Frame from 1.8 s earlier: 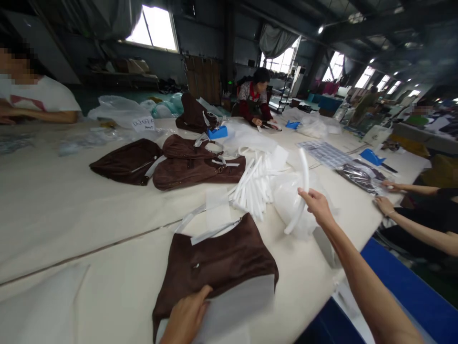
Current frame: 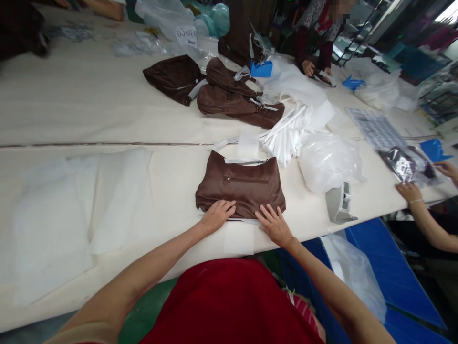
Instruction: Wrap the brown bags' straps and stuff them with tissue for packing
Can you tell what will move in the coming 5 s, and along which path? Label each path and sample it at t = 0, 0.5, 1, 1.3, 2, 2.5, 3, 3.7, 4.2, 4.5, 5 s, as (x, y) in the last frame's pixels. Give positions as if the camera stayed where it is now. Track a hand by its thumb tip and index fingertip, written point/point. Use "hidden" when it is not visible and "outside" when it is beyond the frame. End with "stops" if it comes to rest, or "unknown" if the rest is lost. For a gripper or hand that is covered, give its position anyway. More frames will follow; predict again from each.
white wrapping strip: (248, 146) (248, 146) (247, 149) (246, 150) (246, 188) (247, 184) (247, 187) (249, 191) (245, 194) stops
left hand: (226, 213)/(234, 209) (243, 222)/(252, 211) (238, 225)/(251, 211) (240, 226)/(251, 210) (242, 218)/(248, 212) (240, 215)/(246, 201) (240, 221)/(248, 204) (239, 222)/(248, 207) (238, 211)/(241, 209) (238, 203)/(237, 204) (236, 201)/(233, 203)

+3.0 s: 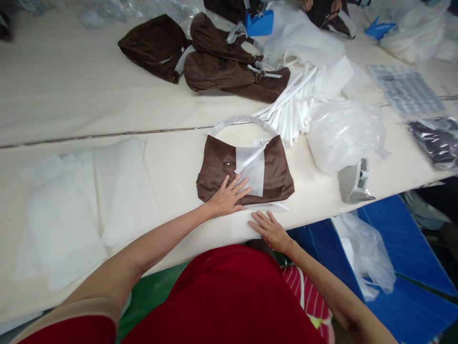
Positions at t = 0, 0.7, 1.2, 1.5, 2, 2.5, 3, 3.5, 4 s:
white foam tube: (266, 205) (266, 205) (266, 205) (266, 205) (281, 207) (280, 208) (276, 204) stops
white wrapping strip: (250, 171) (252, 176) (249, 177) (249, 177) (247, 178) (249, 178) (243, 176) stops
left hand: (244, 208)/(251, 189) (243, 208)/(251, 192) (240, 198)/(244, 196) (240, 190)/(240, 191) (239, 187)/(236, 189) (240, 186)/(234, 188) (240, 184)/(232, 185) (237, 182)/(230, 182) (238, 181)/(230, 181)
right hand: (265, 237)/(249, 225) (258, 234)/(246, 230) (254, 185)/(255, 193) (254, 185)/(257, 193) (291, 206)/(288, 216) (284, 204)/(285, 207) (343, 199)/(337, 201) (363, 184)/(363, 187) (371, 199)/(370, 203)

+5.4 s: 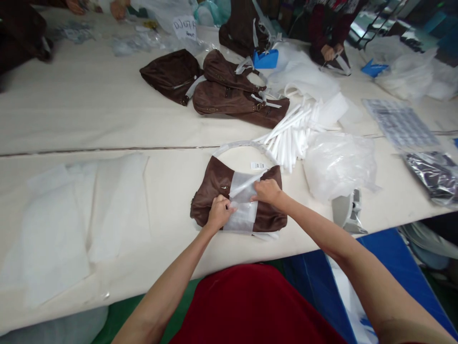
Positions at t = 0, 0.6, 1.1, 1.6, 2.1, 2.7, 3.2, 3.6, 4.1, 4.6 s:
brown handbag with barcode tag: (240, 198) (230, 196) (230, 195) (229, 194) (244, 194) (240, 197) stops
piece of clear tape: hidden hidden hidden (366, 229) (305, 218) (235, 206) (234, 203) (237, 200) hidden hidden
left hand: (233, 209)/(228, 212) (235, 205)/(227, 207) (236, 204)/(227, 206) (236, 204)/(227, 205) (236, 206)/(228, 207) (233, 209)/(228, 210) (234, 213)/(228, 211) (234, 209)/(231, 209) (224, 201)/(224, 197) (217, 202)/(219, 191)
right hand: (251, 200)/(257, 190) (276, 215)/(276, 200) (357, 217)/(358, 222) (371, 231)/(369, 234) unknown

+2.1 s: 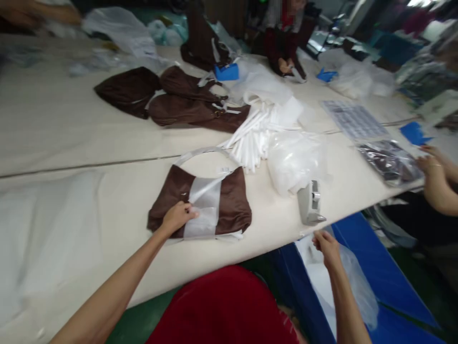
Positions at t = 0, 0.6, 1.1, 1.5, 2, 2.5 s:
brown handbag with barcode tag: (200, 204) (194, 208) (193, 210) (191, 208) (190, 211) (195, 209)
white wrapping strip: (203, 207) (195, 214) (197, 215) (195, 215) (192, 214) (196, 214)
piece of clear tape: (259, 215) (186, 218) (188, 216) (190, 211) hidden hidden
left hand: (188, 218)/(180, 221) (188, 222)/(181, 225) (188, 226)/(181, 226) (189, 222)/(186, 223) (172, 215)/(174, 212) (166, 219)/(169, 206)

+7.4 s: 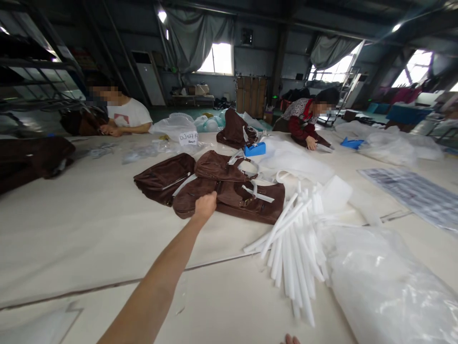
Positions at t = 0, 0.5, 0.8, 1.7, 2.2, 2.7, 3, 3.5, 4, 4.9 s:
brown handbag with buckled strap: (211, 199) (150, 176) outside outside outside outside outside outside outside hidden
left hand: (215, 196)/(215, 193) (122, 116)/(130, 116) (95, 315)/(117, 305) outside unknown

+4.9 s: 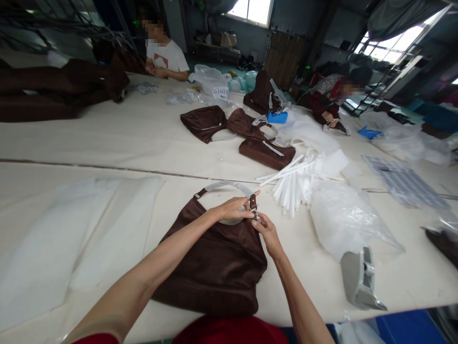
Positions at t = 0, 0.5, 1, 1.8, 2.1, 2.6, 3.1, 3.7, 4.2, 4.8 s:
brown handbag with buckled strap: (211, 263) (204, 259) (226, 243) (244, 235) (244, 241) (244, 250) (240, 251) (235, 252) (232, 256) (235, 256)
small white tissue square: hidden hidden hidden hidden (367, 246) (311, 250) (292, 236) (285, 236) stops
left hand: (253, 217)/(257, 202) (253, 209)/(253, 204) (282, 223)/(280, 224) (284, 231)/(274, 236) (283, 232)/(274, 235) (285, 231)/(277, 234) (282, 231)/(277, 235) (282, 233)/(276, 231) (281, 237)/(270, 228) (279, 228)/(268, 229)
right hand: (254, 222)/(253, 214) (251, 224)/(251, 219) (268, 242)/(261, 239) (348, 237)/(347, 243) (380, 248)/(378, 253) (317, 236)/(316, 238) (296, 221)/(290, 221) (283, 227)/(282, 226) (284, 231)/(278, 228) (281, 230)/(276, 226)

